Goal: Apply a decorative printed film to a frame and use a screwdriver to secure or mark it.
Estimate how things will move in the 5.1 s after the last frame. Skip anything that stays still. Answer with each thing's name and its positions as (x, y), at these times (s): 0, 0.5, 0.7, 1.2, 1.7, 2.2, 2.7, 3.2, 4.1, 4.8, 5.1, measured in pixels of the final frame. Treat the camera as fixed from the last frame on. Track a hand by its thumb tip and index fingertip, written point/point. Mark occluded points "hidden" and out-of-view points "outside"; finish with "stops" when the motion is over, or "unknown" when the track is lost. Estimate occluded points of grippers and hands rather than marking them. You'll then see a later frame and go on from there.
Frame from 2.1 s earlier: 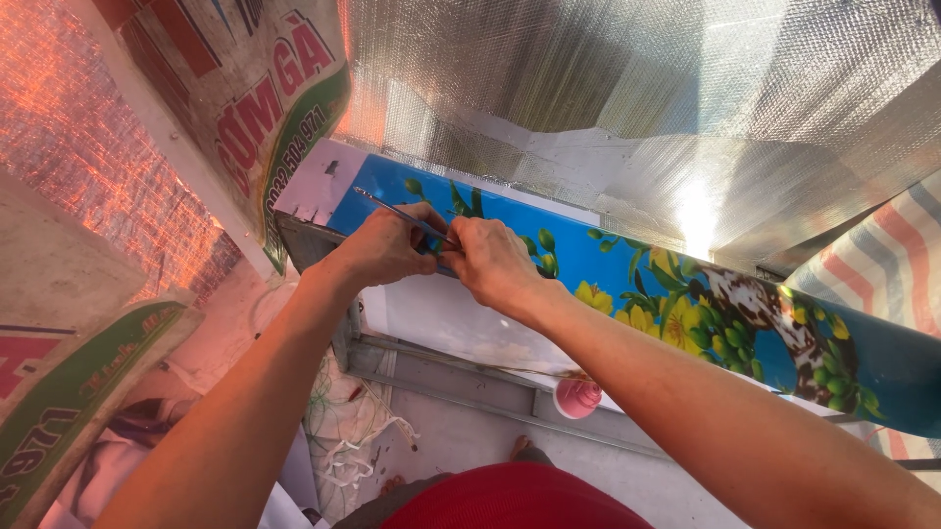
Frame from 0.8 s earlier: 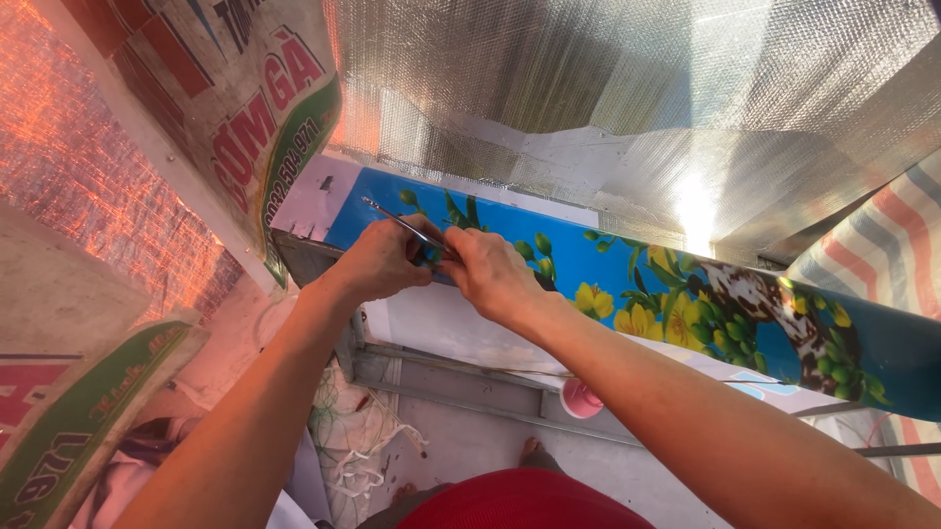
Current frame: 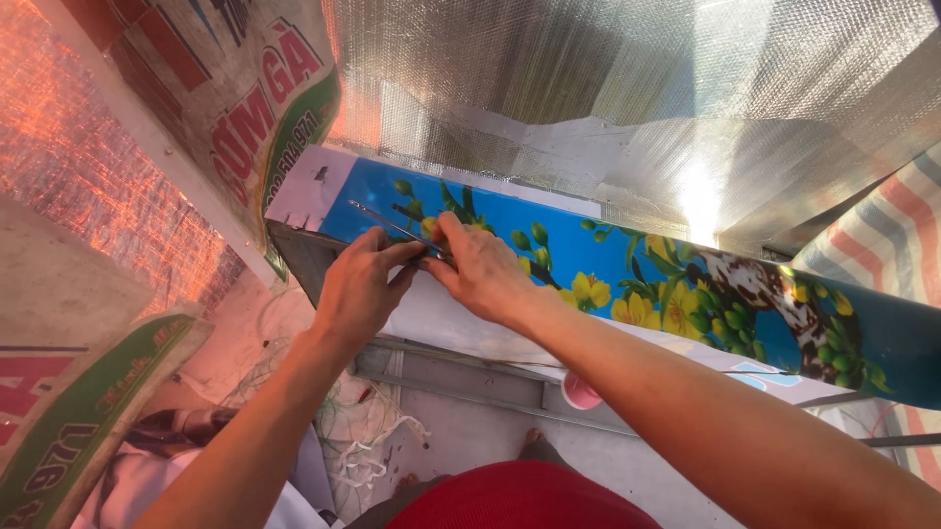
left hand: (411, 269)/(422, 249) (401, 274)/(423, 240) (400, 279)/(422, 241) (395, 283)/(418, 238) stops

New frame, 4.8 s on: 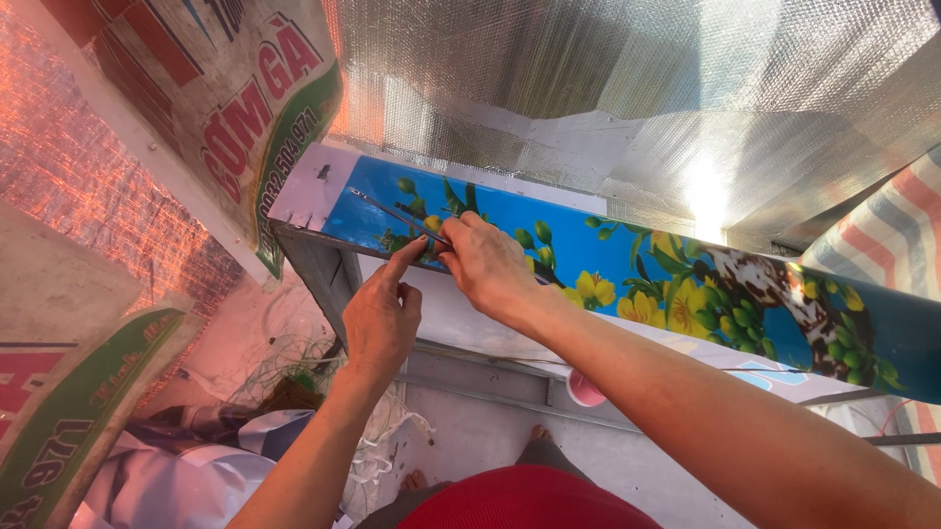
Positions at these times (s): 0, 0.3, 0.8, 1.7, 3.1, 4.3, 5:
screwdriver with blue and orange handle: (435, 237) (437, 237) (436, 238) (436, 242) (582, 277) (533, 232) (483, 232)
blue printed film with yellow flowers: (694, 289) (697, 289) (696, 288) (693, 292) (713, 338) stops
left hand: (402, 288)/(424, 238) (402, 288)/(424, 238) (401, 289)/(422, 239) (401, 290)/(421, 240) (431, 279)/(423, 255) (440, 276)/(422, 257) (442, 283)/(424, 260)
right hand: (448, 256)/(449, 247) (449, 255)/(451, 249) (449, 253)/(450, 249) (446, 253)/(454, 248) (581, 306)/(544, 282) (553, 253)/(530, 234) (518, 220)/(534, 220)

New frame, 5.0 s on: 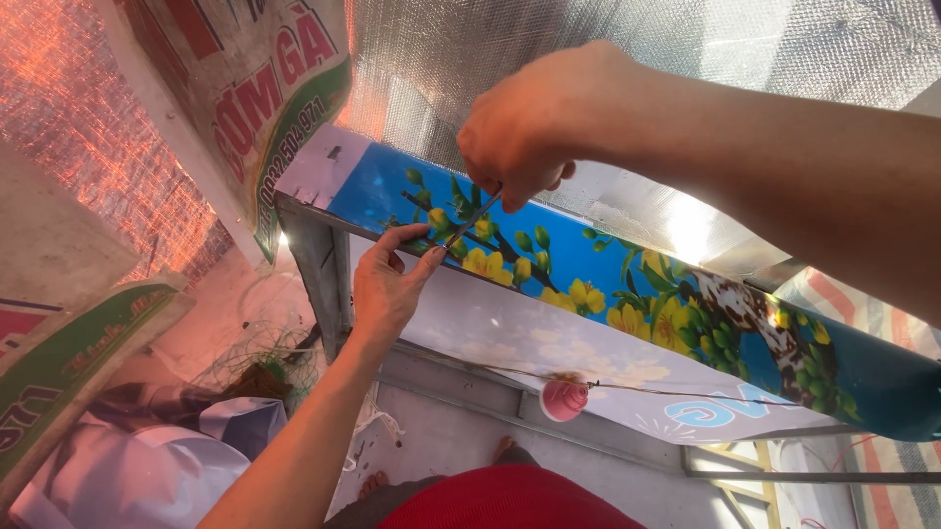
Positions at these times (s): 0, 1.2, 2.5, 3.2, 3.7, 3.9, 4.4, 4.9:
screwdriver with blue and orange handle: (496, 198) (489, 184) (478, 180) (539, 143) (575, 242) (596, 254) stops
left hand: (443, 255)/(427, 232) (442, 255)/(427, 232) (439, 253)/(424, 231) (438, 252)/(422, 229) (429, 248)/(420, 227) (427, 248)/(423, 226) (447, 244)/(444, 235) (444, 244)/(445, 239)
right hand: (529, 189)/(543, 193) (505, 170)/(518, 161) (497, 184)/(523, 165) (514, 169)/(555, 172) (554, 267)/(571, 264) (568, 280)/(588, 278) stops

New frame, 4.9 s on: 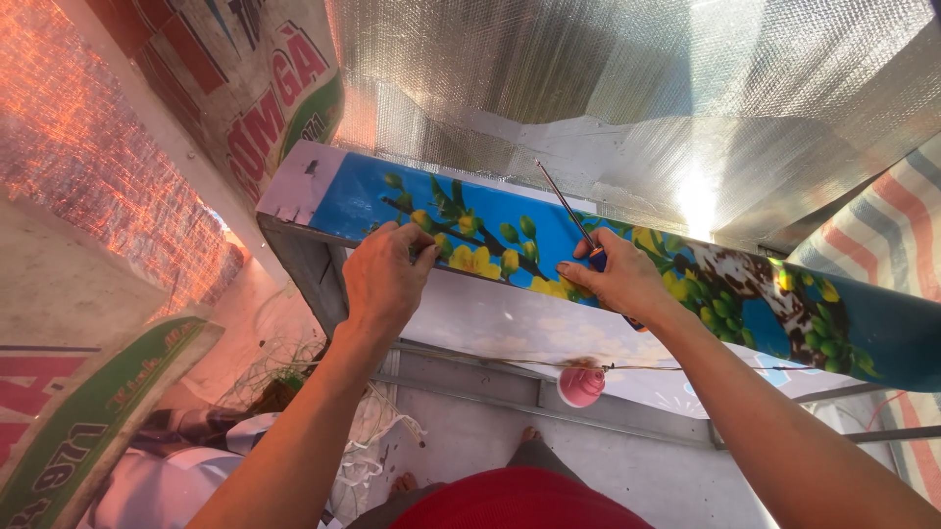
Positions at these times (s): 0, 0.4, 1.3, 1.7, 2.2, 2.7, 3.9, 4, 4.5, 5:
screwdriver with blue and orange handle: (590, 242) (588, 241) (588, 244) (587, 242) (585, 244) (584, 242) (617, 243) (642, 250) (651, 277) (652, 284)
left hand: (428, 252)/(428, 247) (429, 253)/(430, 248) (436, 236)/(412, 247) (437, 235)/(419, 249) (438, 239)/(419, 248) (429, 243)/(417, 252) (432, 238)/(412, 253) (429, 235)/(412, 255) (428, 236)/(410, 252) (431, 245)/(409, 258)
right hand: (562, 269)/(577, 261) (560, 270)/(576, 261) (558, 266)/(574, 259) (558, 266)/(574, 258) (559, 268)/(571, 260) (561, 264)/(572, 260) (597, 266)/(607, 251) (620, 271)/(637, 249) (624, 283)/(655, 264) (628, 288)/(656, 265)

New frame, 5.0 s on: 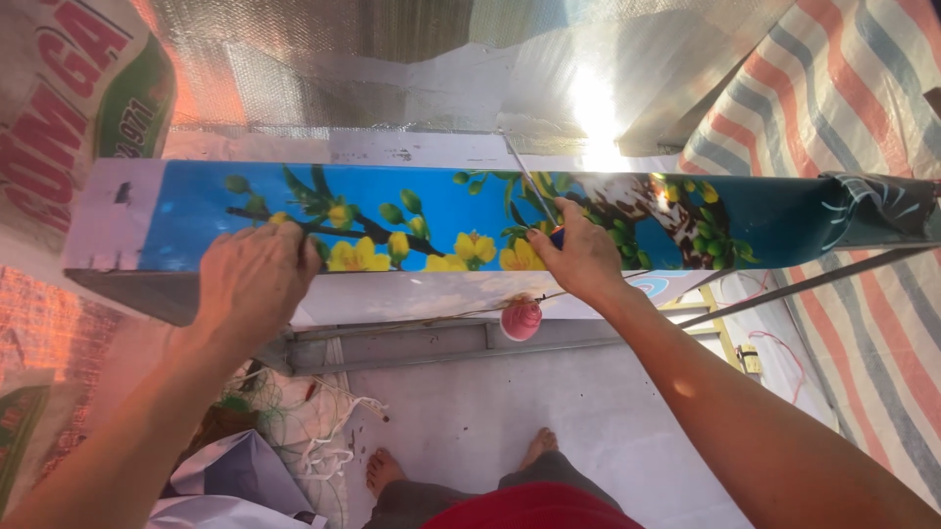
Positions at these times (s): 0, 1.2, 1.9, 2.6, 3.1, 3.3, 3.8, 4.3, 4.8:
screwdriver with blue and orange handle: (554, 225) (932, 281) (905, 252) outside outside outside outside outside (938, 267)
blue printed film with yellow flowers: (617, 220) (659, 216) (796, 201) (892, 181) (828, 197) (819, 197) (796, 195) (619, 220) (640, 230)
left hand: (308, 242)/(287, 263) (493, 205)/(493, 199) (473, 220)/(470, 202) (485, 212)/(475, 186) (473, 224)/(455, 195) (471, 219)/(453, 190) (453, 223)/(437, 198) unknown
right hand: (532, 235)/(555, 204) (906, 254)/(898, 258) (901, 227)/(894, 231) outside outside outside outside (922, 255)/(928, 261) (915, 250)/(922, 253)

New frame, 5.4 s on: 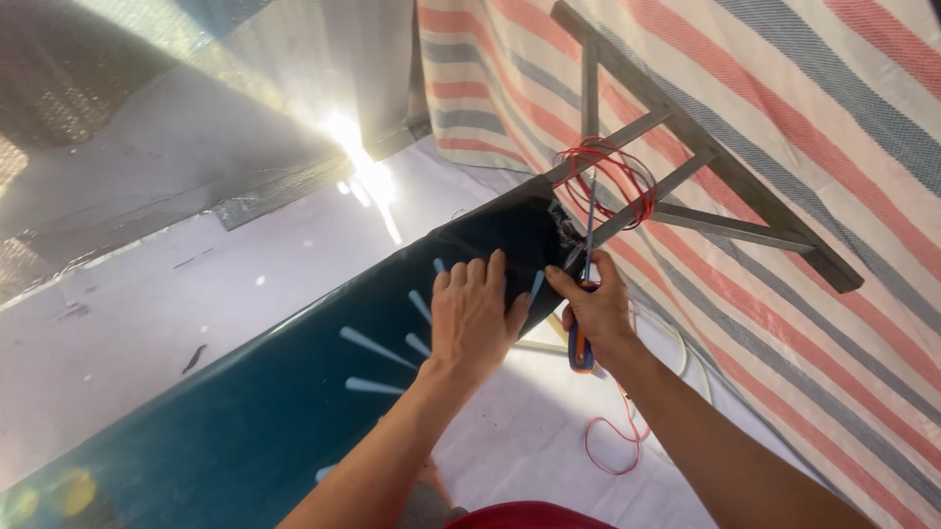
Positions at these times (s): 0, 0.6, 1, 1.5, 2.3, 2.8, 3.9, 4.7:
screwdriver with blue and orange handle: (585, 276) (623, 260) (604, 201) (619, 200) (593, 184) (609, 180) (621, 184) (646, 203)
blue printed film with yellow flowers: (44, 503) outside outside outside outside outside outside outside
left hand: (526, 298)/(500, 254) (531, 292)/(492, 241) (554, 285)/(511, 233) (552, 262)/(510, 229) (543, 294)/(508, 235) (529, 278)/(511, 242) (561, 268)/(542, 228) (572, 256)/(541, 221)
right hand: (551, 270)/(577, 260) (594, 244)/(598, 248) (584, 210)/(582, 210) (591, 195)/(580, 197) (562, 161)/(565, 176) (574, 180)/(581, 177) (588, 187)/(597, 184) (615, 203)/(614, 202)

